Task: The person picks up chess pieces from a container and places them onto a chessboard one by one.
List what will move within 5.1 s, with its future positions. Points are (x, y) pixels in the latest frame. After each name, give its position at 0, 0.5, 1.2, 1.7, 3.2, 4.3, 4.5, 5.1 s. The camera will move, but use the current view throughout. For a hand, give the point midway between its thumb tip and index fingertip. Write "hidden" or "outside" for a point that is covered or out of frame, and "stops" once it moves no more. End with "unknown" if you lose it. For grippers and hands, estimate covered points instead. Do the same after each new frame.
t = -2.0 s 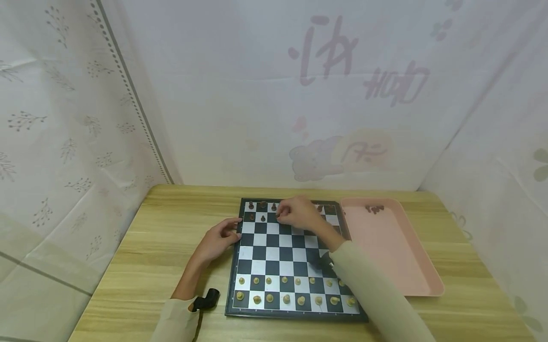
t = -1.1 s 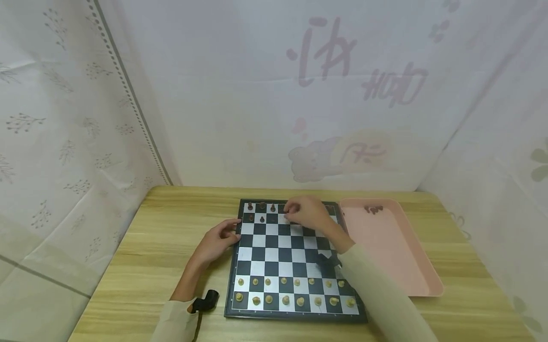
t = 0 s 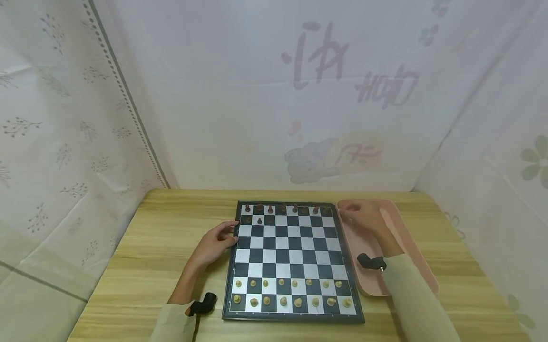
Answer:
dark brown chess pawn: hidden hidden hidden (344, 211) (285, 217) stops
right hand: (351, 212) (351, 213) (351, 214) (353, 211) (294, 219) (319, 210) (340, 206) (375, 207)

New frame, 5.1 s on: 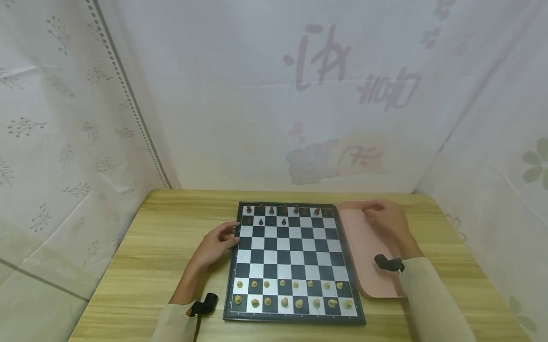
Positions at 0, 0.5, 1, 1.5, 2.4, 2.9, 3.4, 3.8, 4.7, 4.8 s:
dark brown chess pawn: hidden (364, 211) (362, 211) (361, 212) (350, 212) (339, 209) (325, 211) (313, 213) (297, 218) (297, 218)
right hand: (376, 209) (375, 213) (374, 213) (372, 214) (360, 210) (349, 207) (335, 210) (323, 213) (307, 219) (307, 220)

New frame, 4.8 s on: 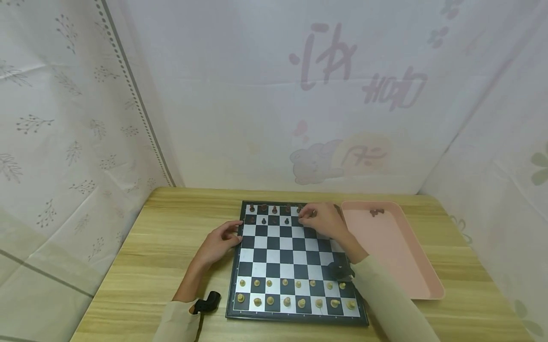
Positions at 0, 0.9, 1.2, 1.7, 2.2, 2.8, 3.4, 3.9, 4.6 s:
right hand: (310, 220) (329, 212) (347, 209) (377, 207) (387, 212) (386, 215) (384, 217) (381, 221) (377, 215)

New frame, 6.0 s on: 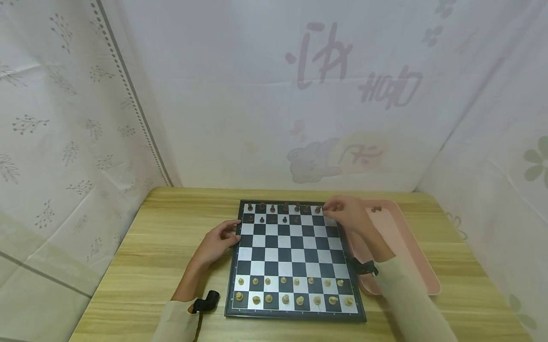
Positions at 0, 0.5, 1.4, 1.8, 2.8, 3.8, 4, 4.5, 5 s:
dark brown chess pawn: (325, 211) (309, 218) stops
dark brown chess pawn: (374, 209) (374, 209) (374, 209) (374, 209) (373, 210) (368, 213) (366, 212) (356, 210) (343, 211)
right hand: (335, 210) (319, 218) (328, 214) (360, 203) (384, 211) (380, 213) (378, 213) (369, 209) (352, 209)

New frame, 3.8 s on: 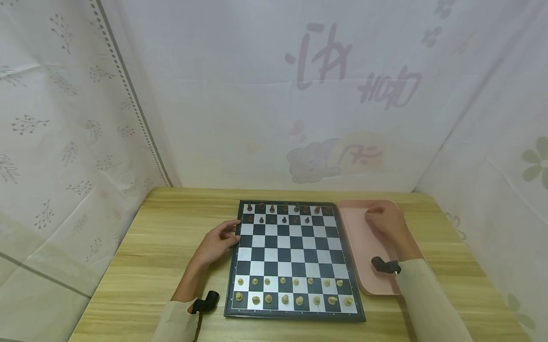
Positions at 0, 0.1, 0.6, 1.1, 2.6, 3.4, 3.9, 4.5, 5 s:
dark brown chess pawn: (367, 213) (365, 213) (356, 210) (342, 211) (318, 220) stops
dark brown chess pawn: (378, 208) (378, 208) (378, 208) (378, 208) (378, 208) (378, 208) (376, 209) (373, 215) (368, 213)
right hand: (379, 213) (377, 213) (369, 209) (352, 209) (338, 216) (386, 209) (390, 211) (387, 217) (380, 215)

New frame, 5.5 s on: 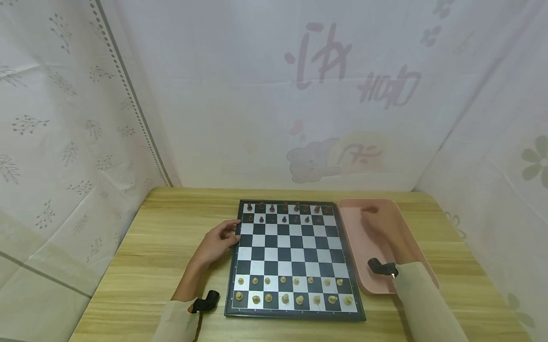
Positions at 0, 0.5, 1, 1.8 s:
dark brown chess pawn: (363, 210) (355, 209) (342, 211) hidden
right hand: (374, 209) (366, 209) (353, 209) unknown

